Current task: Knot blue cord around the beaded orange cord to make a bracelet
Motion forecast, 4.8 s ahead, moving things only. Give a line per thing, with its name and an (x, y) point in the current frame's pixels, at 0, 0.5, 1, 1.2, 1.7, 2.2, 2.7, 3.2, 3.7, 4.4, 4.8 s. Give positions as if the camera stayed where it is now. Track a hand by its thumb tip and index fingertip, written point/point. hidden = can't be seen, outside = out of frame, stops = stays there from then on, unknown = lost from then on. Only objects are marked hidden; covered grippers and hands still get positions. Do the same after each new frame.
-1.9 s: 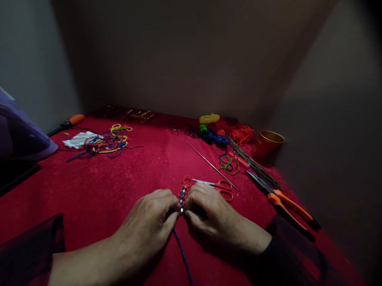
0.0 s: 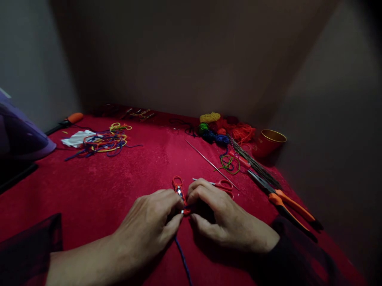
left hand: (179, 210)/(182, 217) (172, 211)/(177, 217) (176, 210)/(178, 219) (174, 210)/(179, 218) (173, 210)/(175, 219) stops

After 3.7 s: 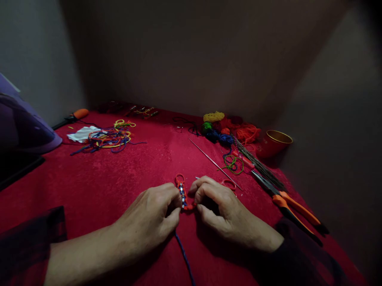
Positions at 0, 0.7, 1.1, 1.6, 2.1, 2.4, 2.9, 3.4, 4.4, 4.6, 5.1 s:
right hand: (203, 207)/(199, 210) (201, 208)/(197, 212) (203, 208)/(200, 211) (202, 208)/(198, 211) (194, 208)/(190, 211) (190, 211)/(186, 208) (189, 207)/(186, 209) (191, 208)/(186, 210) (198, 216)/(191, 211) (197, 213)/(190, 216) (198, 212)/(195, 219)

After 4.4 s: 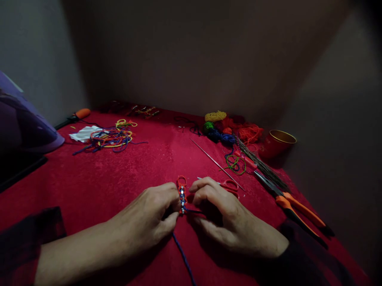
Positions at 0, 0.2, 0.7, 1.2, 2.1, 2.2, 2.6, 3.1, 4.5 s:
beaded orange and blue cord bracelet: (183, 200) (182, 200) (182, 201) (182, 203) (184, 204) (185, 206) (185, 203) (185, 200) (183, 210)
left hand: (173, 208)/(176, 217) (172, 211)/(175, 222) (170, 210)/(172, 219) (169, 211)/(168, 218) (174, 208)/(183, 219) (179, 209)/(189, 220) (179, 209)/(186, 222) (181, 208)/(185, 220) (178, 204)/(186, 216)
right hand: (200, 217)/(193, 212) (199, 213)/(192, 218) (200, 213)/(197, 220) (203, 217)/(200, 221) (198, 219)/(194, 223) (197, 218)/(193, 222) (195, 213)/(194, 220) (194, 210)/(191, 213) (194, 214)/(190, 222)

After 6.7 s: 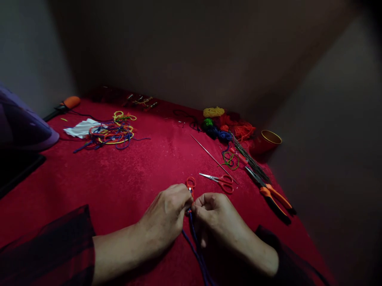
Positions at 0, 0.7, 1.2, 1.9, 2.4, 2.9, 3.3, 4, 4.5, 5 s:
beaded orange and blue cord bracelet: (192, 201) (192, 203) (193, 205) (194, 205) (194, 204) (194, 207) (198, 206) (196, 208) (196, 207) (196, 205)
left hand: (185, 202)/(191, 214) (186, 203)/(192, 212) (189, 205)/(193, 215) (190, 205)/(194, 211) (191, 201)/(189, 211) (189, 204)/(196, 210) (195, 213)/(198, 216) (193, 205)/(197, 220) (191, 204)/(197, 216) (190, 219)/(192, 223)
right hand: (190, 207)/(193, 218) (194, 210)/(198, 216) (197, 209)/(201, 217) (197, 203)/(201, 216) (199, 210)/(200, 212) (195, 206)/(199, 213) (204, 213)/(208, 217) (208, 218)/(202, 214) (206, 211)/(209, 217) (206, 212)/(205, 214)

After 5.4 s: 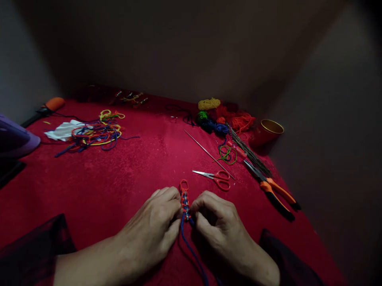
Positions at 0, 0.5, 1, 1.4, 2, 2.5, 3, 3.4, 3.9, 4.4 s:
left hand: (178, 216)/(179, 228) (179, 215)/(177, 228) (179, 215)/(179, 227) (179, 214)/(179, 228) (178, 215)/(178, 228) (177, 213)/(177, 226) (174, 215)/(177, 229) (174, 224)/(182, 237) (171, 220)/(181, 235) (169, 221)/(175, 239)
right hand: (199, 214)/(191, 218) (198, 214)/(194, 219) (201, 213)/(196, 217) (200, 211)/(195, 213) (193, 235)/(189, 236) (195, 243)/(192, 247) (188, 246)/(190, 236) (189, 224)/(185, 225) (190, 221)/(186, 233) (192, 222)/(187, 237)

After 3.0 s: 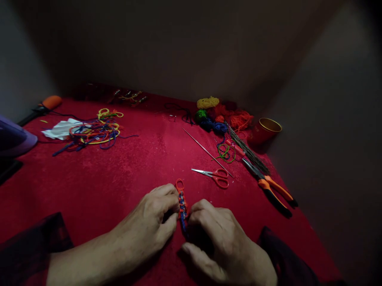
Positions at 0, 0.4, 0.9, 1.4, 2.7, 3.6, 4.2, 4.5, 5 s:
left hand: (173, 212)/(176, 226) (173, 221)/(181, 234) (170, 218)/(180, 231) (168, 218)/(174, 235) (174, 206)/(179, 216) (180, 207)/(179, 218) (182, 208)/(185, 218) (180, 212)/(186, 218) (180, 211)/(184, 218)
right hand: (187, 243)/(189, 233) (188, 221)/(184, 222) (189, 219)/(185, 230) (190, 219)/(186, 234) (192, 220)/(186, 229) (191, 218)/(187, 224) (192, 215)/(187, 219) stops

